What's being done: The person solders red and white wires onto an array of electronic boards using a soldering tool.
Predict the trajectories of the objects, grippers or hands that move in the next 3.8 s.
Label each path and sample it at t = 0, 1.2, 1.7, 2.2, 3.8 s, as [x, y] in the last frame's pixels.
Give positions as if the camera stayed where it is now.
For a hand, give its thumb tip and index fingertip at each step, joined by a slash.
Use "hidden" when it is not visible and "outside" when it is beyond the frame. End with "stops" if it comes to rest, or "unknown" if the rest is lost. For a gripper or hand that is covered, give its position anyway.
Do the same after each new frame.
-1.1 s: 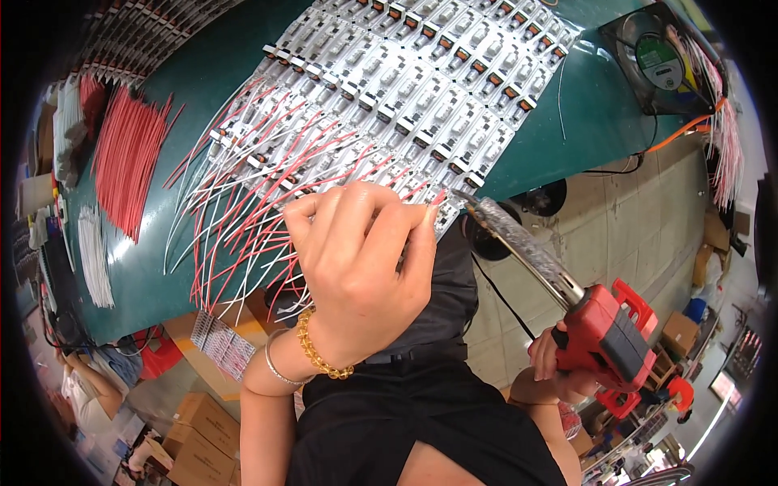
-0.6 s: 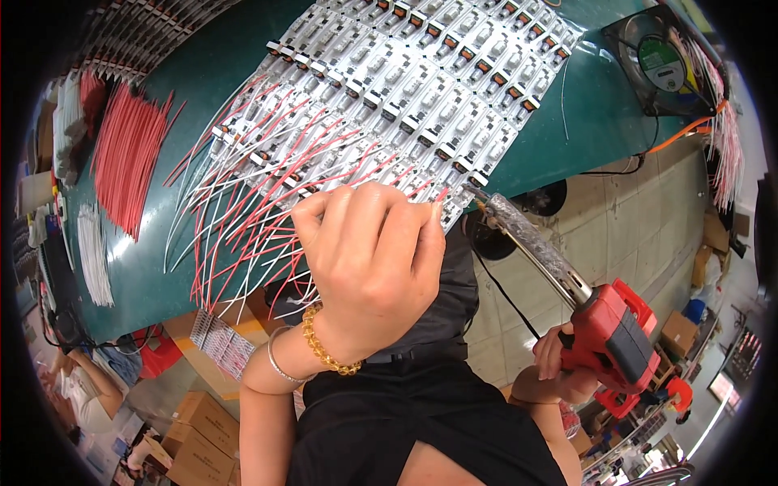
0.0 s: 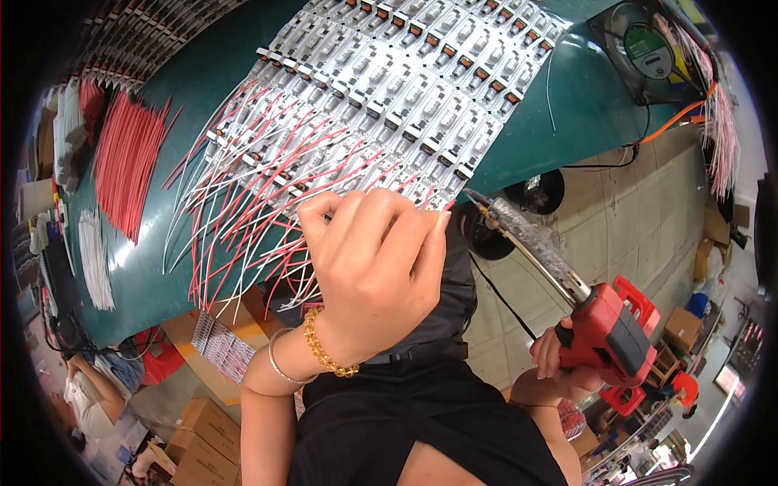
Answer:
red soldering gun: [598, 323] [608, 313] [628, 284] [581, 89] [636, 58]
left hand: [433, 221]/[425, 233] [428, 225]/[427, 219] [331, 106]/[313, 100] [312, 34]/[294, 42] [157, 164]/[153, 150]
right hand: [611, 362]/[568, 307] [604, 376]/[570, 294] [623, 357]/[587, 272] [591, 160]/[540, 121] [671, 161]/[618, 78]

